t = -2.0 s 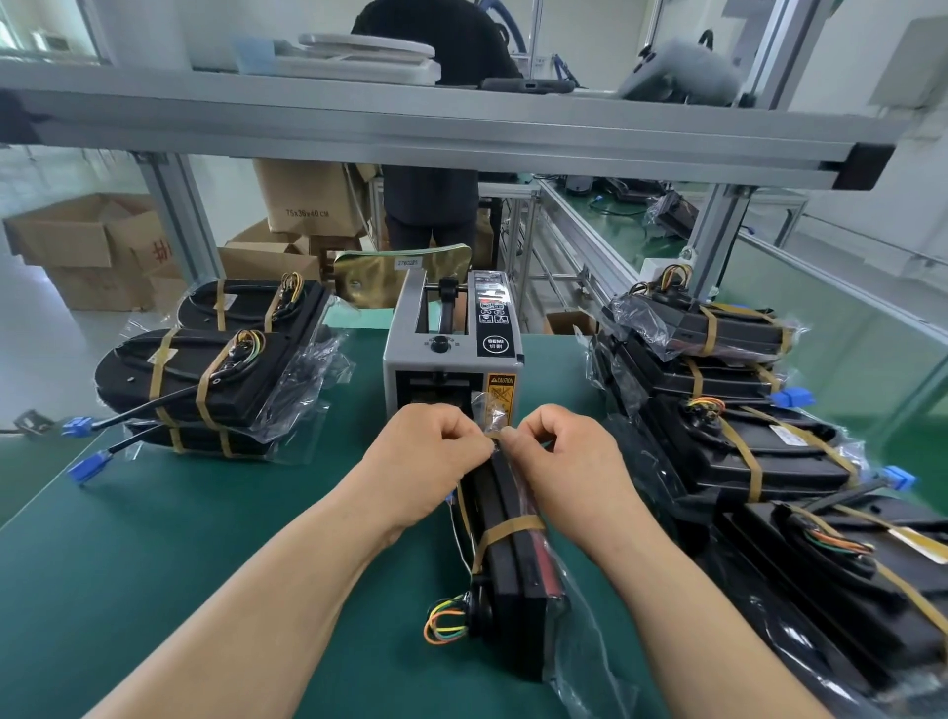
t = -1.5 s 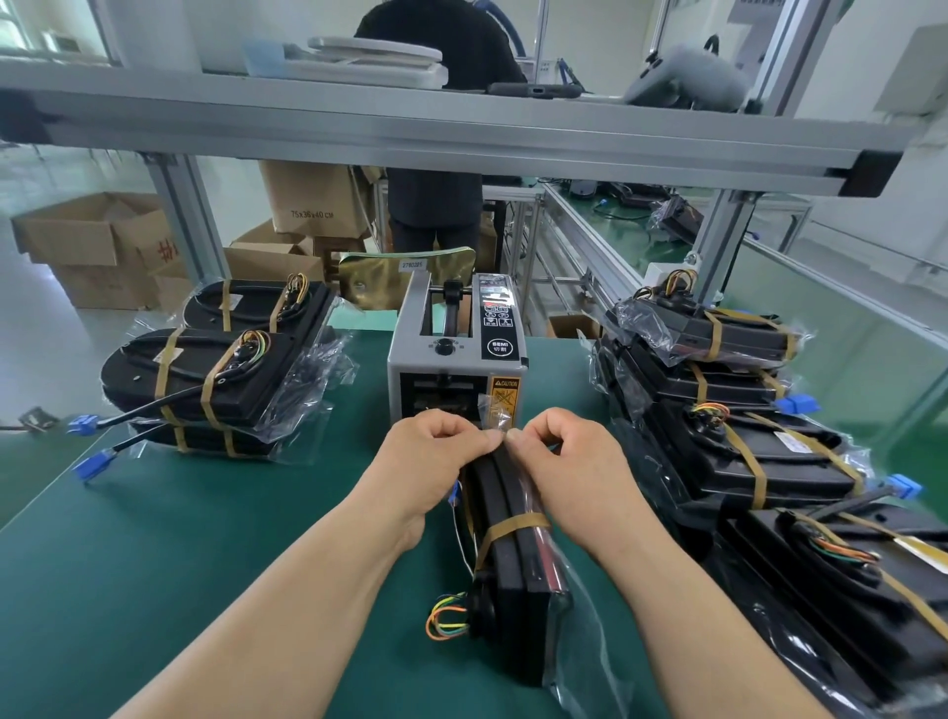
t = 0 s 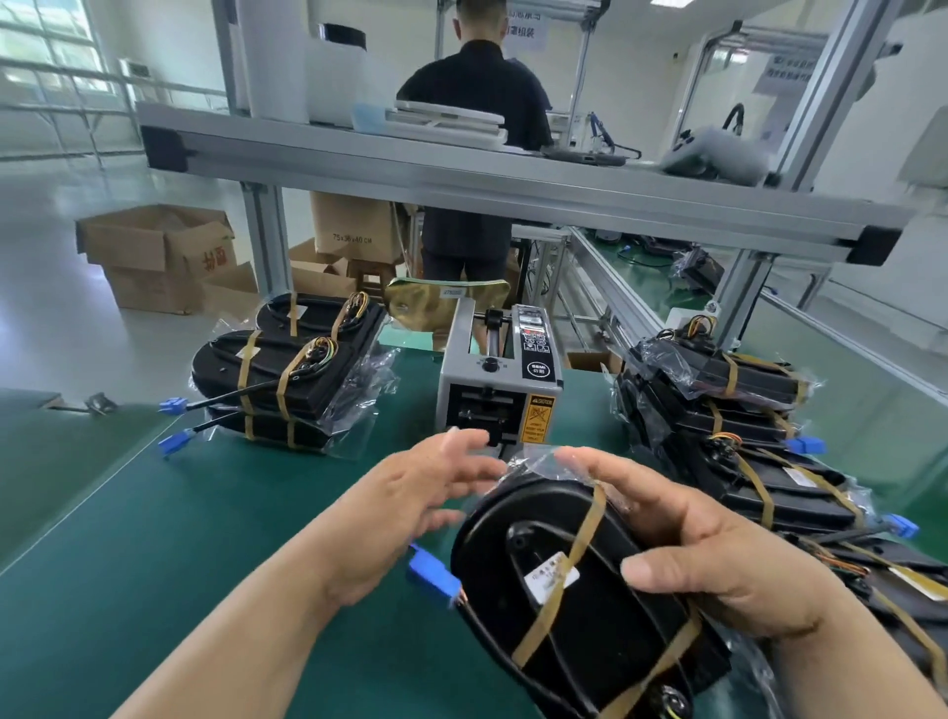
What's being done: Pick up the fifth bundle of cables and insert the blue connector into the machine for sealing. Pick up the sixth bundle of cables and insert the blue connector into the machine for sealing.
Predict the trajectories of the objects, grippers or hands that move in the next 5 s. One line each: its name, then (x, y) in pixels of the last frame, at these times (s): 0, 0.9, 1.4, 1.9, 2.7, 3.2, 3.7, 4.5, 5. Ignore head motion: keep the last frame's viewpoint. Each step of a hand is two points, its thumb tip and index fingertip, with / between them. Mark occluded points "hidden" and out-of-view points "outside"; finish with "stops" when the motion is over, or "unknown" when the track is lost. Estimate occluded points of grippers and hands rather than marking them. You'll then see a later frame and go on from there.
black lamp unit with cable and blue connector: (585, 600) (343, 344) (333, 282) (339, 301) stops
black lamp unit with cable and blue connector: (896, 600) (896, 600) (896, 600) (896, 600) (896, 600) (896, 600) (896, 600) (896, 600) (880, 613)
left hand: (467, 430)/(493, 434) (240, 270)/(263, 301) (259, 254)/(254, 257) (260, 281)/(263, 272) (245, 242)/(239, 247) (488, 479)/(511, 474) unknown
right hand: (607, 576)/(544, 462) (375, 339)/(402, 326) (344, 265)/(378, 260) (351, 285)/(381, 277) (360, 284)/(400, 274) (505, 480)/(481, 474) unknown

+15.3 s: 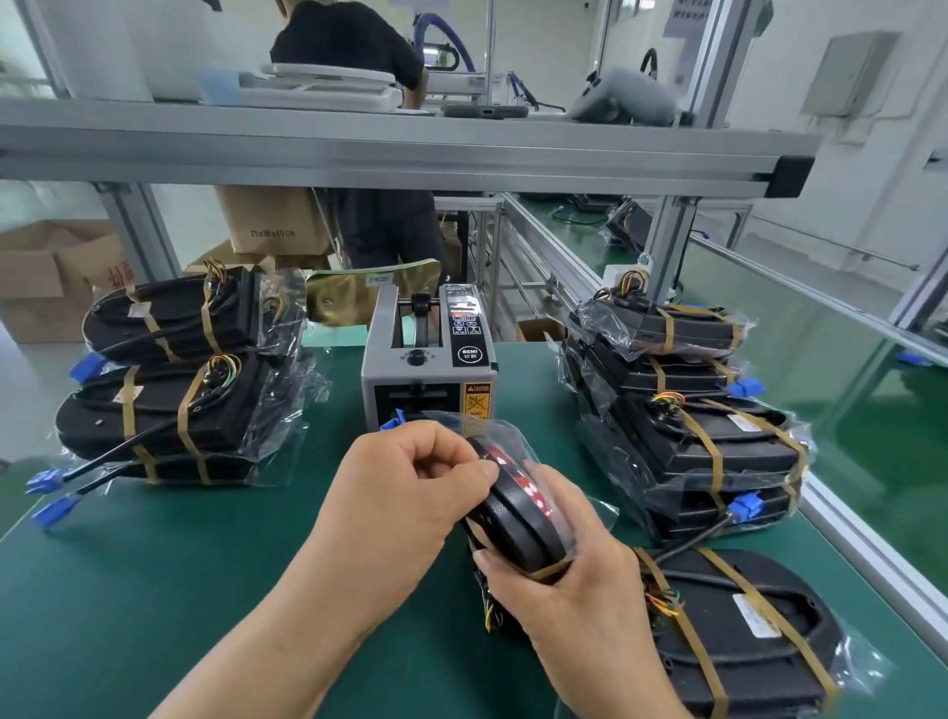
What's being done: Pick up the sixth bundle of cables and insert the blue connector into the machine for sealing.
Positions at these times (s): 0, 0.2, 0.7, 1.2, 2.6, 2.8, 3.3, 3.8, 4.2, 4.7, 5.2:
black lamp unit with cable and blue connector: (515, 519) (513, 521) (503, 523) (501, 528) (526, 508) (530, 512) (528, 511) (534, 510) (527, 540) (531, 551) (521, 557)
left hand: (494, 463)/(485, 482) (493, 464)/(477, 476) (486, 488)/(443, 490) (467, 439)/(436, 481) (423, 411)/(421, 415) (408, 422)/(409, 423) (417, 405)/(423, 413) (418, 410)/(412, 419) (492, 523)/(475, 543) (503, 515)/(494, 539) (508, 524)/(482, 543)
right hand: (479, 575)/(503, 480) (475, 576)/(503, 477) (463, 596)/(503, 480) (469, 600)/(496, 484) (477, 566)/(521, 469) (480, 569)/(524, 479) (481, 561)/(525, 470) (485, 563)/(527, 472) (494, 617)/(515, 504) (501, 617)/(524, 490) (492, 627)/(521, 488)

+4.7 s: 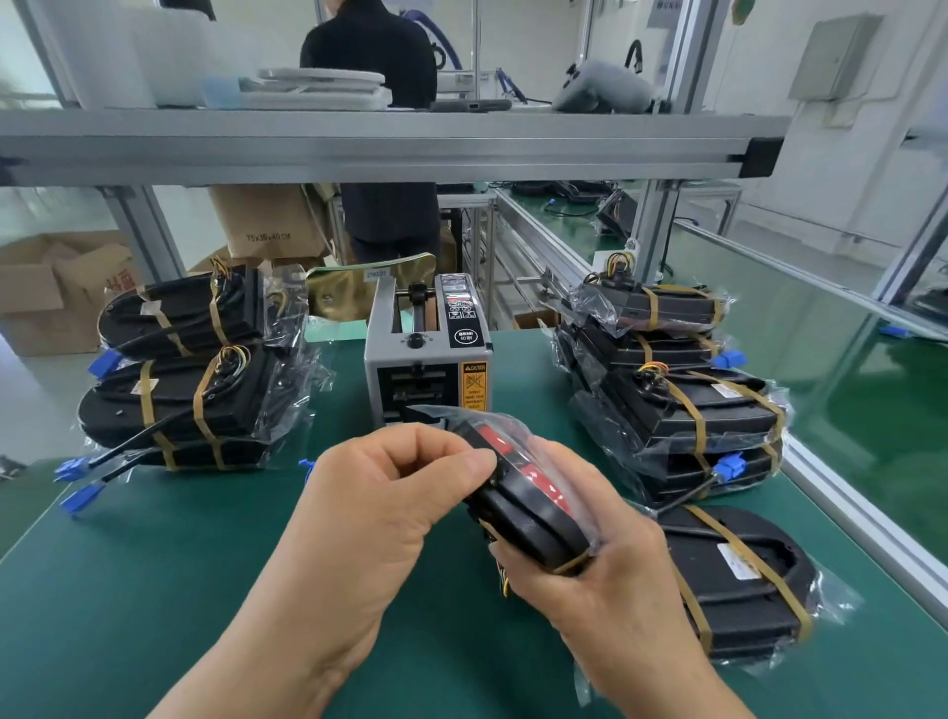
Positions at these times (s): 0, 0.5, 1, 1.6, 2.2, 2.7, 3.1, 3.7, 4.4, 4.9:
black lamp unit with cable and blue connector: (526, 501) (517, 506) (513, 510) (504, 510) (499, 506) (459, 512) (457, 494) (474, 523) (519, 510) (520, 512)
left hand: (497, 458)/(490, 478) (502, 465)/(480, 482) (477, 474)/(453, 464) (480, 431)/(452, 445) (453, 472)/(405, 400) (457, 506)/(462, 430) (499, 488)/(469, 421) (474, 537)/(448, 456) (393, 391)/(404, 401) (424, 388)/(425, 393)
right hand: (501, 560)/(518, 448) (493, 566)/(515, 446) (479, 570)/(508, 451) (470, 575)/(496, 451) (480, 575)/(504, 455) (562, 475)/(532, 432) (530, 506)/(526, 448) (542, 483)/(508, 491) (607, 501)/(571, 492) (603, 504)/(573, 500)

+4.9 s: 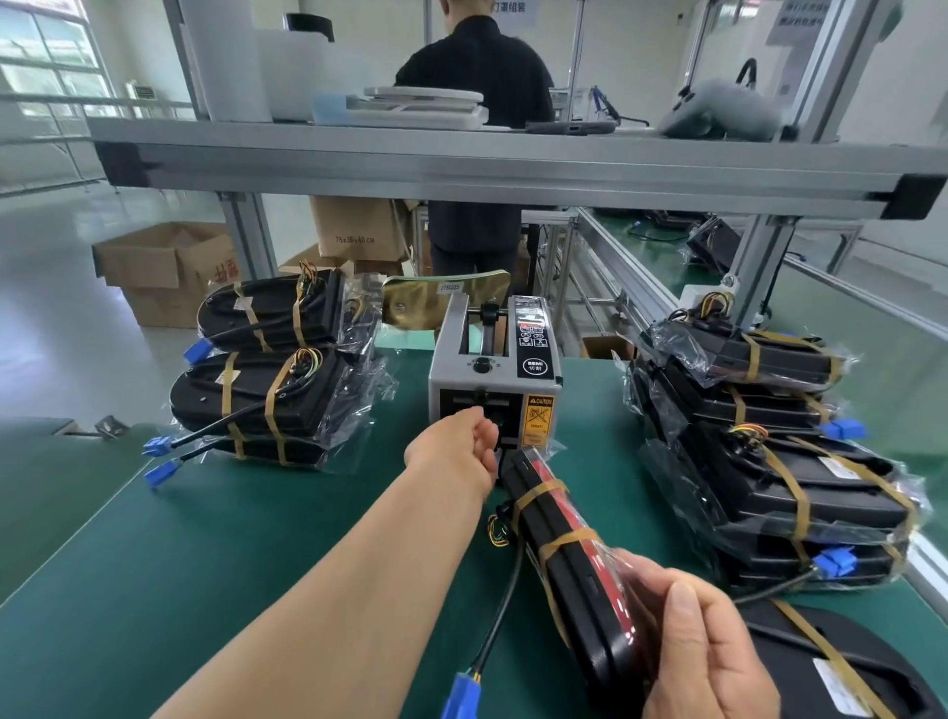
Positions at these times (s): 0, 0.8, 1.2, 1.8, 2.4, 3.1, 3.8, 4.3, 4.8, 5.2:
left hand: (484, 414)/(484, 420) (593, 579)/(584, 600) (585, 573)/(581, 594) (596, 580)/(578, 588) (603, 573)/(553, 548) (461, 441)/(468, 450) (477, 416)/(471, 416) (517, 451)/(503, 472) (517, 453)/(514, 475) (513, 452)/(511, 471)
right hand: (674, 586)/(637, 574) (677, 580)/(628, 569) (673, 580)/(625, 567) (675, 581)/(626, 566) (644, 582)/(631, 560) (576, 587)/(589, 542) (572, 599)/(592, 551) (557, 610)/(582, 556) (547, 618)/(575, 556) (544, 619)/(575, 554)

